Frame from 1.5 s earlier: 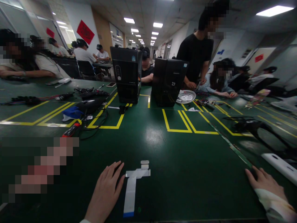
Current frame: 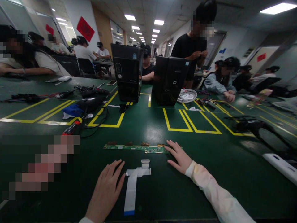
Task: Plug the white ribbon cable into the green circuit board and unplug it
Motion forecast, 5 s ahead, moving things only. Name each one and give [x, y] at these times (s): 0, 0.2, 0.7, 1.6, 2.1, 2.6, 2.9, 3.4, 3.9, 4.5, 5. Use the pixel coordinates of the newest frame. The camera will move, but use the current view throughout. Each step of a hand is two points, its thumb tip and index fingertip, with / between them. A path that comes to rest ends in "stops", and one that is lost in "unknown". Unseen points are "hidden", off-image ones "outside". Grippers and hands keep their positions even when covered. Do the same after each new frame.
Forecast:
white ribbon cable: [133, 180] [133, 180] [142, 173] [137, 170] [137, 170] [137, 170] [138, 170] [137, 169] [141, 170] [143, 172] [139, 175]
long green circuit board: [142, 148] [143, 148] [137, 151] stops
left hand: [123, 176]/[124, 162] [123, 175]/[124, 163] [138, 177]/[142, 165] [158, 184]/[154, 164] [159, 183]/[154, 164] [160, 183]/[155, 164] [159, 182]/[154, 164] [157, 182]/[155, 164] [153, 181]/[156, 162] [152, 182]/[156, 162] [124, 177]/[126, 163]
right hand: [169, 161]/[165, 148] [170, 162]/[165, 151] [162, 171]/[158, 156] [159, 169]/[155, 156] unknown

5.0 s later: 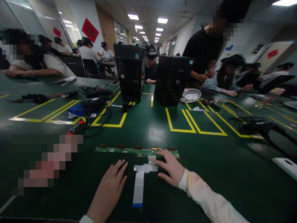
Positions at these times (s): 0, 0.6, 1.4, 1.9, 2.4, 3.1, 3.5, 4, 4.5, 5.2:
white ribbon cable: [140, 175] [147, 172] [210, 160] [233, 154] [234, 155] [228, 161] [174, 164] [132, 180] stops
long green circuit board: [137, 152] [147, 148] [220, 154] [247, 156] [248, 156] stops
right hand: [159, 175]/[153, 161] [165, 177]/[159, 161] [225, 177]/[226, 166] [245, 168]/[251, 166] [243, 163]/[250, 164] [235, 167]/[237, 164] [185, 172]/[180, 163] [149, 189]/[139, 175] [198, 163]/[201, 155] [245, 171]/[260, 176]

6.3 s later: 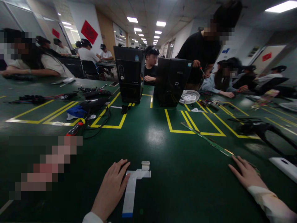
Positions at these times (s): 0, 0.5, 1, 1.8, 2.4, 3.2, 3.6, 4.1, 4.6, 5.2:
white ribbon cable: [132, 182] [132, 182] [132, 182] [141, 174] [137, 173] [137, 173] [137, 174] [137, 174] [137, 173] [139, 179]
long green circuit board: [213, 144] [164, 140] [146, 144] [134, 151] [135, 154] [135, 153] [135, 153] [136, 153] [136, 153] hidden
left hand: [128, 175]/[129, 163] [128, 175]/[129, 163] [129, 174]/[130, 163] [141, 181]/[144, 169] [156, 185]/[155, 169] [157, 182]/[155, 167] [159, 183]/[155, 168] [159, 182]/[155, 167] [158, 181]/[156, 166] [150, 177]/[156, 165]
right hand: [231, 166]/[231, 158] [185, 161]/[183, 146] [168, 158]/[166, 148] [156, 170]/[154, 155] [160, 174]/[156, 159] stops

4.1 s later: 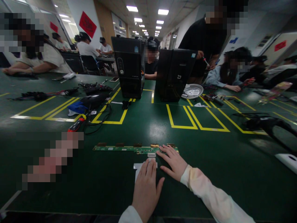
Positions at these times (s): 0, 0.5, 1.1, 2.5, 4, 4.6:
white ribbon cable: [138, 169] [138, 168] [140, 174] [140, 173] [199, 155] [226, 146]
long green circuit board: [136, 149] [136, 148] hidden [136, 149] [212, 149] [243, 147]
left hand: [160, 176]/[156, 162] [158, 176]/[157, 162] [151, 172]/[157, 160] [125, 176]/[127, 163] [125, 178]/[129, 164] [109, 178]/[111, 163]

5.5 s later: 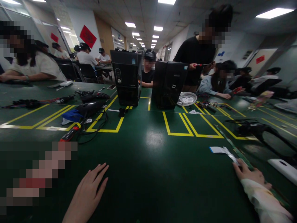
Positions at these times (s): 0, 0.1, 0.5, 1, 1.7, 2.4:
white ribbon cable: [224, 151] [223, 151] [225, 156] [218, 156] [137, 191] [140, 188]
long green circuit board: [239, 152] [238, 153] [243, 158] stops
left hand: [106, 181]/[107, 166] [106, 180]/[107, 166] [97, 197]/[102, 179] [113, 168]/[115, 157] stops
right hand: [235, 160]/[239, 161] [235, 160]/[239, 162] [236, 161]/[239, 163] [231, 165]/[231, 161] [154, 197]/[148, 179] [156, 194]/[150, 174]

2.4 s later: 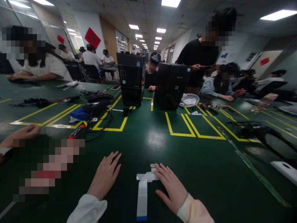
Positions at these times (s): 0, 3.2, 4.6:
long green circuit board: [246, 160] [219, 154] [141, 151]
right hand: [159, 190]/[153, 171] [238, 171]/[236, 161] [164, 169]/[162, 156]

